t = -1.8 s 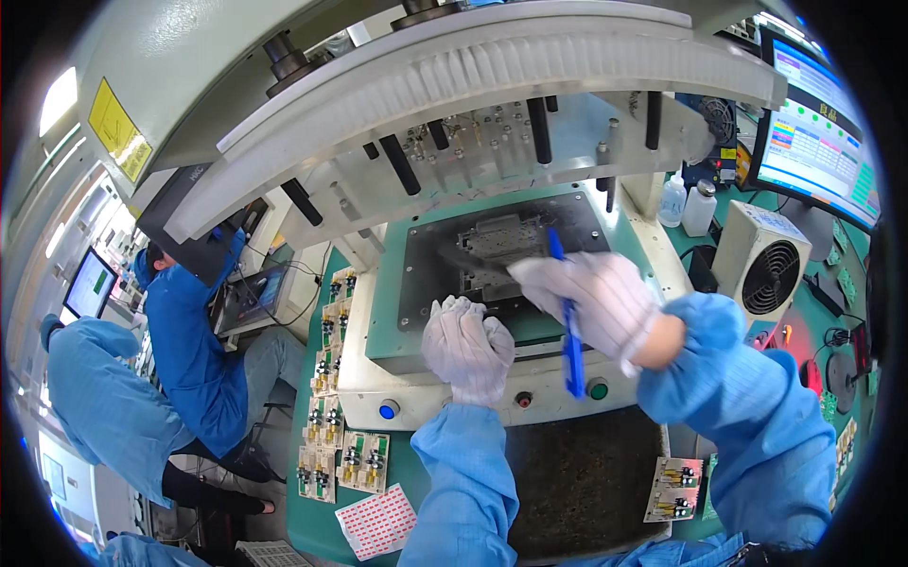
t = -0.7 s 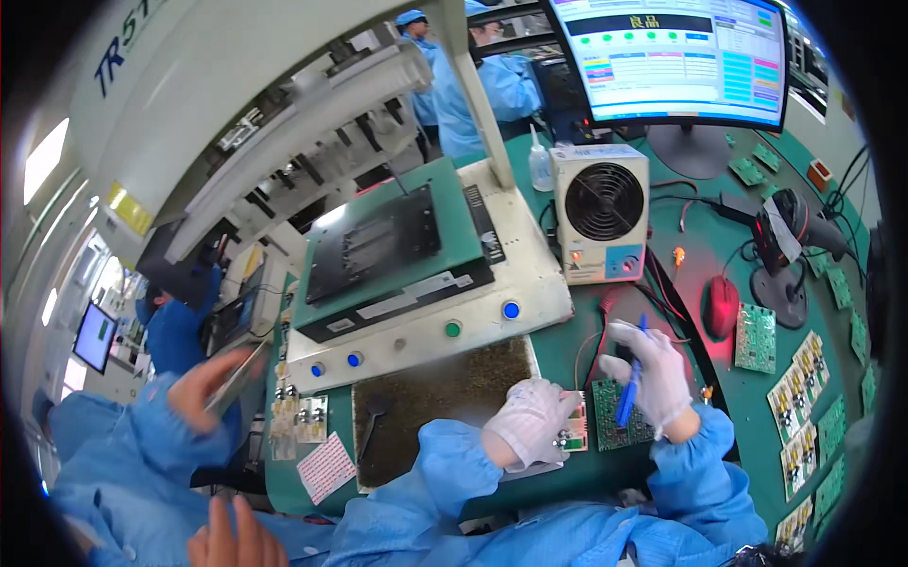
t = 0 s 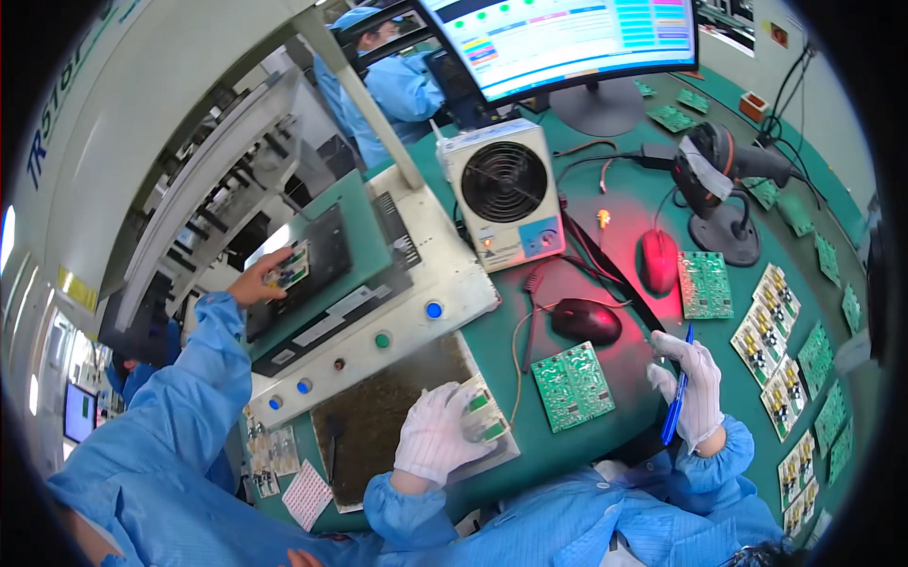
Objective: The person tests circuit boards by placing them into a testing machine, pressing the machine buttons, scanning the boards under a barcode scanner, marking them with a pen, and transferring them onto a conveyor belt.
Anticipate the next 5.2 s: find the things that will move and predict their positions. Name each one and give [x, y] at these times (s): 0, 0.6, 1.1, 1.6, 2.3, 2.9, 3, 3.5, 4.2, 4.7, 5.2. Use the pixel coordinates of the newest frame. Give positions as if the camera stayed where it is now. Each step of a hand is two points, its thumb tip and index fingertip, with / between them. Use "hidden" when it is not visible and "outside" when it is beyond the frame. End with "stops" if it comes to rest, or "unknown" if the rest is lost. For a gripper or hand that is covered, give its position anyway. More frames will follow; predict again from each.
blue marker pen: [678, 390] [672, 432] [685, 435] [683, 433] [759, 377] [780, 403] [783, 409] [781, 409] [797, 426] [792, 439] [757, 470]
cream and green circuit board: [475, 414] [475, 411] [475, 421] [654, 411] [715, 292] [690, 262] [691, 264] [681, 266] [752, 386] [752, 400] [767, 391]
left hand: [491, 442]/[469, 390] [479, 442]/[457, 392] [487, 444]/[461, 396] [632, 445]/[639, 388] [680, 285]/[687, 265] [670, 258]/[667, 248] [669, 257]/[663, 246] [659, 259]/[652, 247] [715, 393]/[714, 360] [720, 402]/[713, 372] [731, 390]/[719, 375]
right hand: [652, 374]/[661, 345] [645, 420]/[661, 394] [660, 425]/[675, 400] [653, 410]/[650, 396] [753, 342]/[748, 330] [797, 375]/[778, 342] [796, 376]/[775, 350] [787, 369]/[770, 357] [785, 382]/[784, 390] [774, 399]/[775, 412] [747, 425]/[746, 440]

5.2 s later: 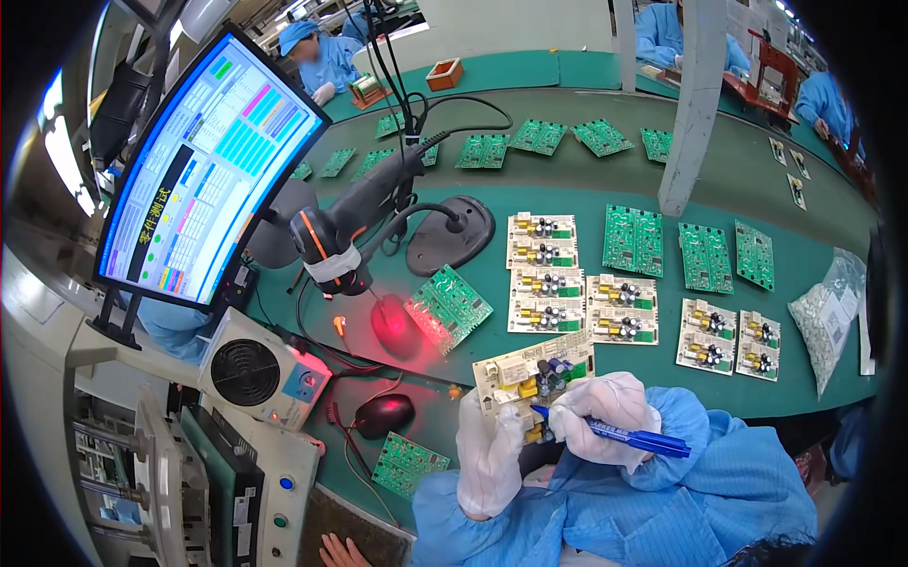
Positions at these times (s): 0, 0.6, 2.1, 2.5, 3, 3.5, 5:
blue marker pen: [617, 432] [742, 402] [721, 156] [719, 152] [717, 144] [812, 388] [333, 529]
cream and green circuit board: [536, 386] [685, 372] [616, 119] [640, 141] [635, 121] hidden hidden
cream and green circuit board: hidden hidden hidden hidden hidden [828, 296] [315, 530]
green circuit board panel: hidden hidden [609, 159] [611, 159] [614, 159] [652, 117] [366, 535]
left hand: [504, 405]/[504, 384] [645, 391]/[603, 340] [609, 79]/[607, 105] [630, 104]/[625, 129] [634, 170]/[619, 129] [637, 156]/[607, 104] [311, 543]/[292, 539]
right hand: [564, 408]/[573, 423] [703, 377]/[703, 374] [712, 151]/[719, 153] [684, 183]/[684, 154] [720, 167]/[723, 121] [807, 256]/[806, 209] [300, 539]/[308, 512]

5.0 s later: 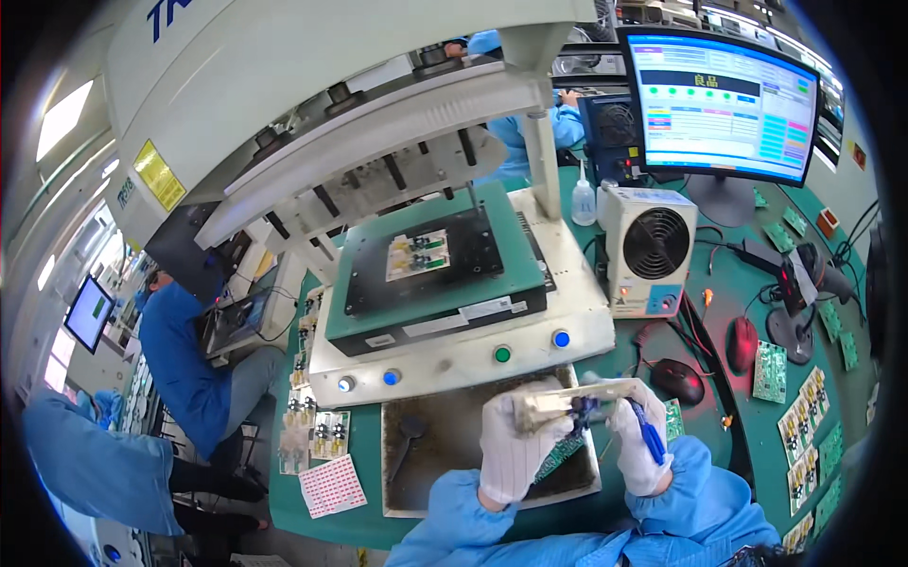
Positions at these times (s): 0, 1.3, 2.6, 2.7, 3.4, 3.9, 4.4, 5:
blue marker pen: [644, 430] [509, 288] [438, 264] [443, 261] [576, 385] [579, 382] [582, 382] [453, 472]
cream and green circuit board: [418, 254] [476, 442] [465, 469] [464, 466] [464, 466] [464, 466] [464, 466] [445, 470]
cream and green circuit board: [575, 404] [473, 288] [424, 259] [426, 253] [428, 254] [428, 254] hidden hidden
left hand: [565, 413]/[543, 388] [467, 467]/[470, 445] [458, 486]/[452, 465] [420, 434]/[404, 414] [390, 398]/[360, 390] [381, 399]/[358, 392] [379, 400]/[358, 384] [405, 467]/[380, 456]
right hand: [615, 410]/[604, 388] [484, 323]/[467, 249] [433, 274]/[423, 252] [429, 266]/[418, 244] [569, 370]/[577, 367] [569, 373]/[578, 366] [570, 374]/[583, 364] [456, 475]/[441, 439]

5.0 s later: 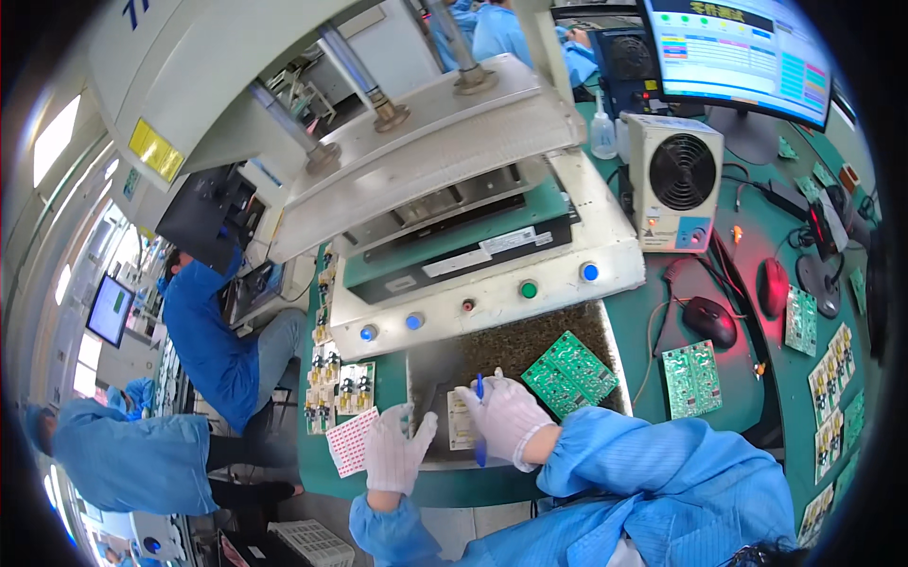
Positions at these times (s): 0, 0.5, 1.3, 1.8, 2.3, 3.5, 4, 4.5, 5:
blue marker pen: [480, 421] [483, 423] [820, 459] [821, 461] hidden [804, 500] [818, 500] hidden hidden
cream and green circuit board: [471, 420] [464, 417] [766, 286] [770, 293] [796, 325] [827, 427] [839, 421] hidden hidden
left hand: [430, 418]/[404, 408] [438, 406]/[433, 388] [742, 281]/[763, 272] [746, 291]/[766, 278] [800, 314]/[795, 305] [831, 423]/[820, 399] [843, 420]/[841, 390] unknown
right hand: [482, 424]/[465, 387] [479, 435]/[465, 393] [811, 425]/[834, 420] [817, 427]/[834, 423] unknown

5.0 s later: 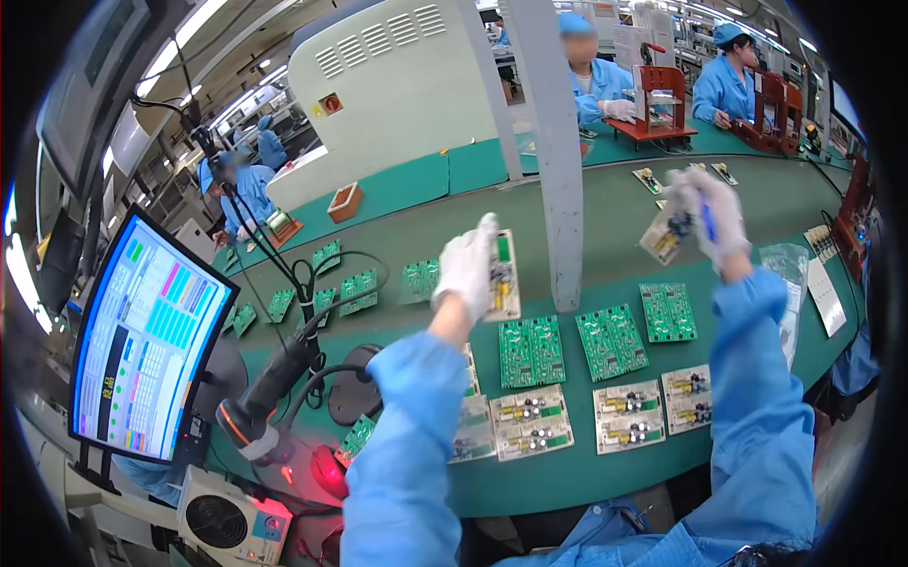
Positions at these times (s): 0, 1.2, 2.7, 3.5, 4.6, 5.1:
blue marker pen: [707, 220] [648, 382] outside outside outside outside
cream and green circuit board: hidden [533, 320] outside outside stops
left hand: [492, 223]/[491, 246] [573, 387]/[478, 250] outside outside unknown
right hand: [676, 177]/[669, 195] [574, 358]/[478, 265] outside outside outside outside

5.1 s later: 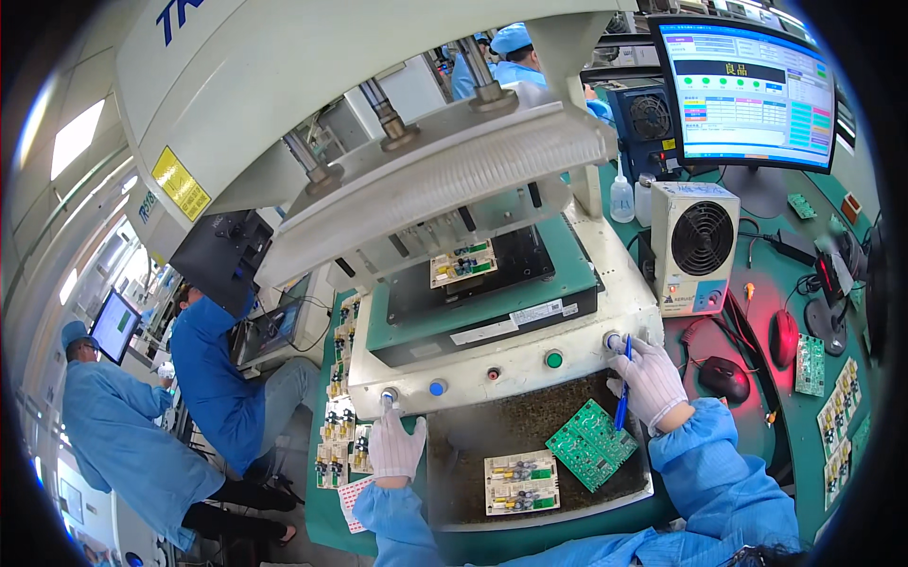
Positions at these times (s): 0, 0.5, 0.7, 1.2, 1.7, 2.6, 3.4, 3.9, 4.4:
blue marker pen: [624, 386] [626, 386] [618, 382] [511, 492] [677, 486] [824, 478] hidden hidden hidden
cream and green circuit board: [522, 483] [522, 483] [522, 483] [498, 489] [674, 423] [800, 346] [830, 412] [839, 443] [844, 443]
left hand: [421, 421]/[396, 405] [419, 422]/[388, 398] [417, 420]/[390, 398] [440, 476]/[415, 465] [658, 448]/[684, 416] [791, 344]/[798, 328] [830, 410]/[829, 393] [837, 451]/[839, 429] [843, 439]/[840, 423]
right hand: [615, 385]/[619, 366] [616, 388]/[623, 368] [601, 394]/[615, 364] [511, 489]/[500, 466] [655, 469]/[685, 422] [823, 451]/[837, 438] unknown

